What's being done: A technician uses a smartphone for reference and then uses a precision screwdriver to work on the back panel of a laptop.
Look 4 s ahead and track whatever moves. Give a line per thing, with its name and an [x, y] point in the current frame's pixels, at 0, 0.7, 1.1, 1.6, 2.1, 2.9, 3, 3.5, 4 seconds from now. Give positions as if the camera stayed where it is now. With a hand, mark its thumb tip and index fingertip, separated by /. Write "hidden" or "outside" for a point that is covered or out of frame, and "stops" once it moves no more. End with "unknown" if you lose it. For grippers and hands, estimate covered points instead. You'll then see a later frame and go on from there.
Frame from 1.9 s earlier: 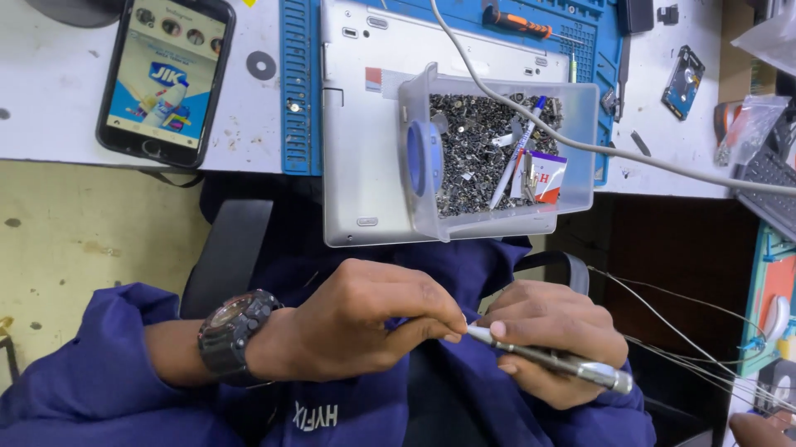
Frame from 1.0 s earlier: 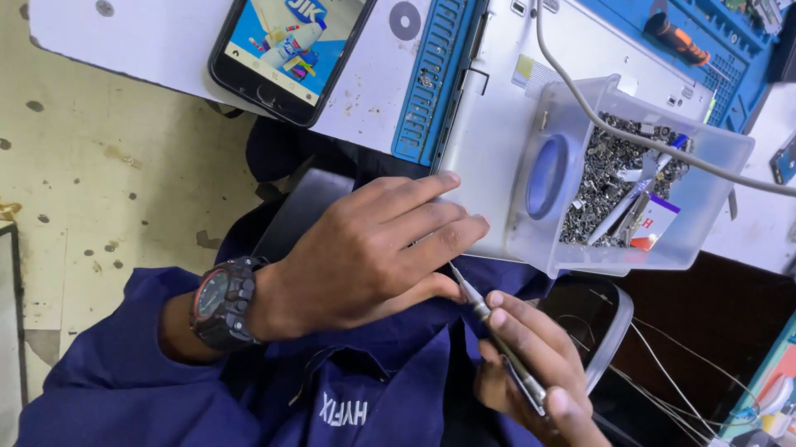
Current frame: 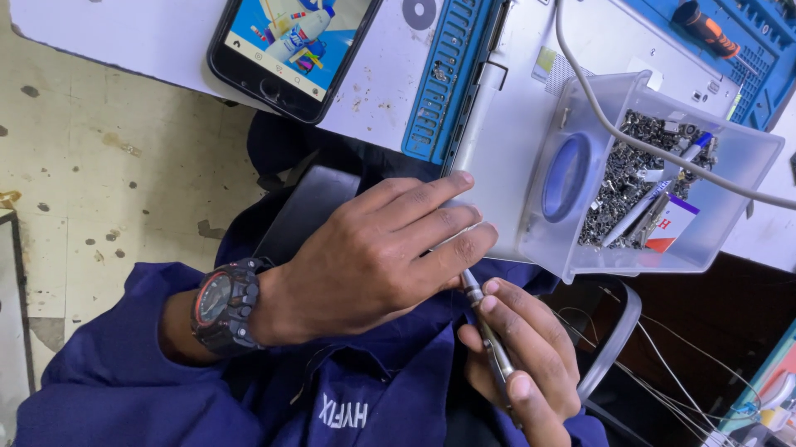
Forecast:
silver precision screwdriver: [490, 335] [507, 342] [503, 326] [509, 331] [486, 336] [472, 332] [467, 334] [463, 332] [455, 332]
left hand: [476, 249]/[484, 235] [515, 363]/[506, 344] [522, 346]/[518, 341] [513, 327]/[501, 340] [514, 332]/[465, 363] [501, 321]/[471, 361] [498, 336]/[486, 347] [507, 315]/[490, 329] [520, 309]/[508, 345]
right hand: [468, 323]/[493, 315] [495, 417]/[539, 371] [484, 358]/[489, 348] [500, 369]/[490, 351] [486, 361]/[468, 374] [452, 375]/[457, 374] [451, 357]/[448, 359] [467, 366]/[468, 364] [413, 369]/[417, 370]

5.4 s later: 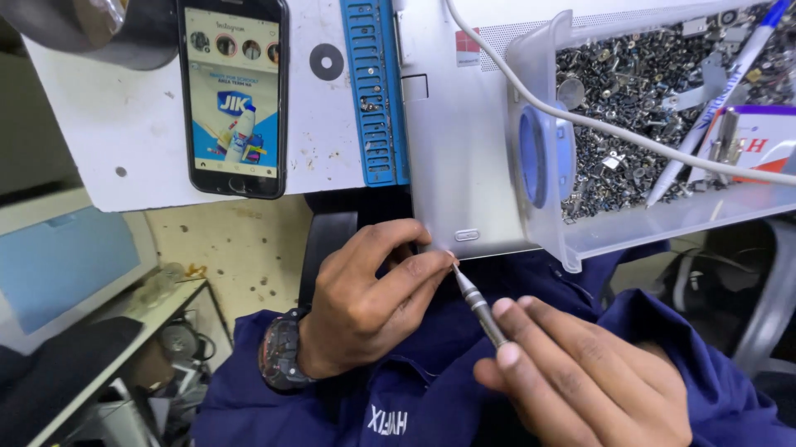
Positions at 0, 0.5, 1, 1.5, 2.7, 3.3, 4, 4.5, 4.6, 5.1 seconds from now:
silver precision screwdriver: [496, 335] [460, 331] [455, 331] [464, 327] [465, 329] [491, 325] [465, 326] [565, 344] [591, 345] [787, 323]
left hand: [451, 254]/[444, 254] [434, 275]/[410, 215] [424, 265]/[421, 215] [410, 260]/[427, 223] [430, 265]/[425, 229] [403, 259]/[423, 223] [409, 261]/[425, 224] [420, 254]/[419, 265] [424, 260]/[427, 263] [459, 253]/[459, 260]
right hand: [480, 372]/[499, 369] [447, 323]/[470, 313] [437, 330]/[456, 327] [451, 334]/[465, 346] [455, 340]/[465, 333] [466, 336]/[504, 310] [462, 321]/[454, 339] [556, 348]/[541, 338] [578, 360]/[564, 345] [776, 332]/[748, 334]

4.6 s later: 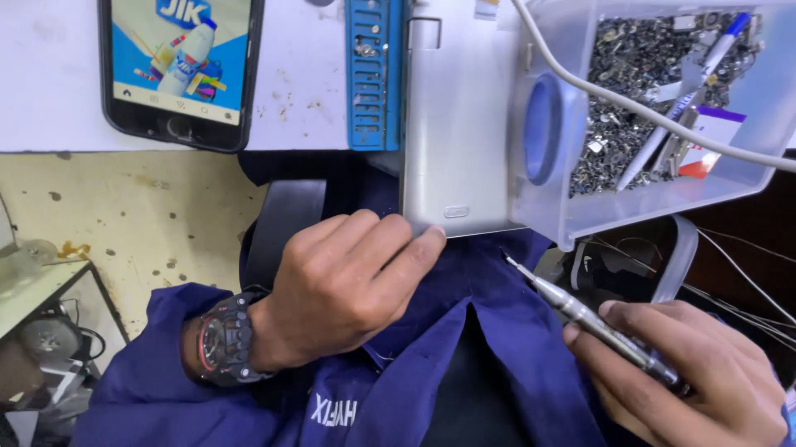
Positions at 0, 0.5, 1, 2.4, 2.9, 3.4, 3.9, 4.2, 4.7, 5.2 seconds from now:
silver precision screwdriver: [597, 325] [756, 300] outside [744, 182] [740, 186] [738, 178] [732, 181] stops
left hand: [432, 233]/[431, 238] [468, 227]/[472, 234] [474, 229]/[472, 238] [701, 61]/[675, 98] [678, 112]/[651, 147] [718, 126]/[665, 158] [717, 118]/[686, 117] [697, 138]/[658, 151] [701, 109]/[662, 115] [705, 157]/[660, 178]
right hand: [581, 340]/[569, 325] [747, 308]/[723, 310] outside [756, 204]/[761, 189] [758, 206]/[763, 192] [754, 202]/[753, 186] [747, 202]/[752, 185] [748, 201]/[751, 184] stops

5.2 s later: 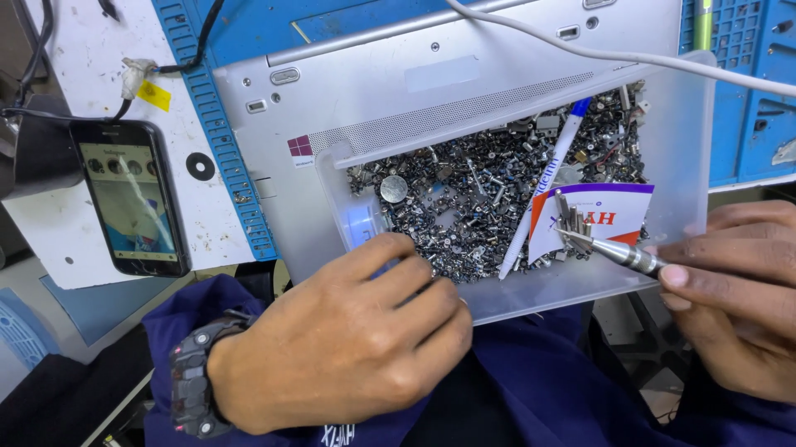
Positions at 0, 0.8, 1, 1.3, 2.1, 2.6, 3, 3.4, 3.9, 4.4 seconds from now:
silver precision screwdriver: [654, 266] [650, 265] [650, 266] [654, 268] [653, 267] [649, 268] [647, 269] [646, 271] [668, 278] [733, 278]
left hand: [467, 294]/[432, 313] [475, 276]/[457, 285] [488, 267]/[474, 276] [507, 261]/[491, 226] [513, 251]/[505, 201] [493, 269]/[437, 275] [493, 253]/[461, 227] [498, 301]/[449, 276] [541, 252]/[548, 242] [539, 242]/[554, 248]
right hand: [680, 294]/[668, 272] [672, 287]/[664, 274] [670, 289]/[660, 274] [672, 285]/[665, 276] [670, 292]/[662, 276] [671, 292]/[661, 274] [669, 290]/[661, 274] [664, 290]/[657, 278] [685, 291]/[690, 281] [726, 288]/[767, 270]

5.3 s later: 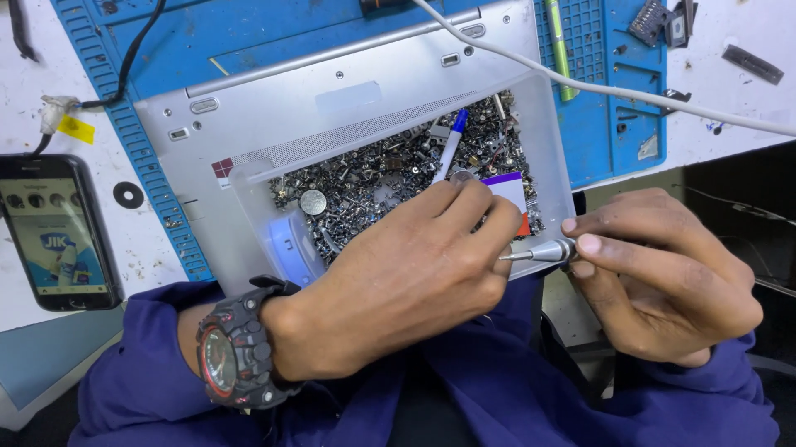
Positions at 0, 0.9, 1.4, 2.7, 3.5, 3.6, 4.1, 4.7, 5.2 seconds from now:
silver precision screwdriver: [570, 250] [566, 246] [574, 250] [616, 247] [537, 229] [540, 228] [532, 224] [601, 236] [605, 247]
HYFIX card with screwdriver bits stuck to it: [495, 206] [489, 195] [484, 205] [496, 202] hidden hidden hidden [508, 193] [504, 196]
left hand: [490, 236]/[460, 262] [476, 250]/[460, 275] [475, 234]/[452, 256] [488, 210]/[473, 239] [465, 218]/[457, 224] [454, 217]/[460, 221] [452, 217]/[462, 220] [376, 233]/[387, 267] [492, 246]/[467, 264]
right hand: [577, 252]/[584, 241] [577, 256]/[584, 242] [587, 255]/[592, 241] [622, 254]/[621, 230] [492, 249]/[504, 178] [501, 239]/[503, 175] [492, 233]/[497, 176] [561, 248]/[517, 173] [532, 248]/[527, 176]

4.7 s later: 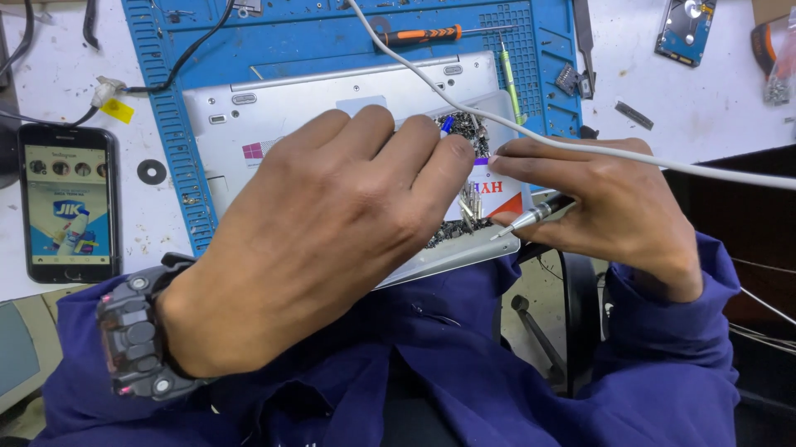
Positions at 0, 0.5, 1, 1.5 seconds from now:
HYFIX card with screwdriver bits stuck to it: [480, 190] [483, 181] [483, 176] [492, 172]
left hand: [416, 156]/[423, 180] [481, 199]/[463, 213] [497, 216]/[460, 230] [490, 206]/[470, 234]
right hand: [524, 221]/[492, 162] [506, 213]/[501, 155] [502, 209]/[501, 158] [504, 207]/[509, 150]

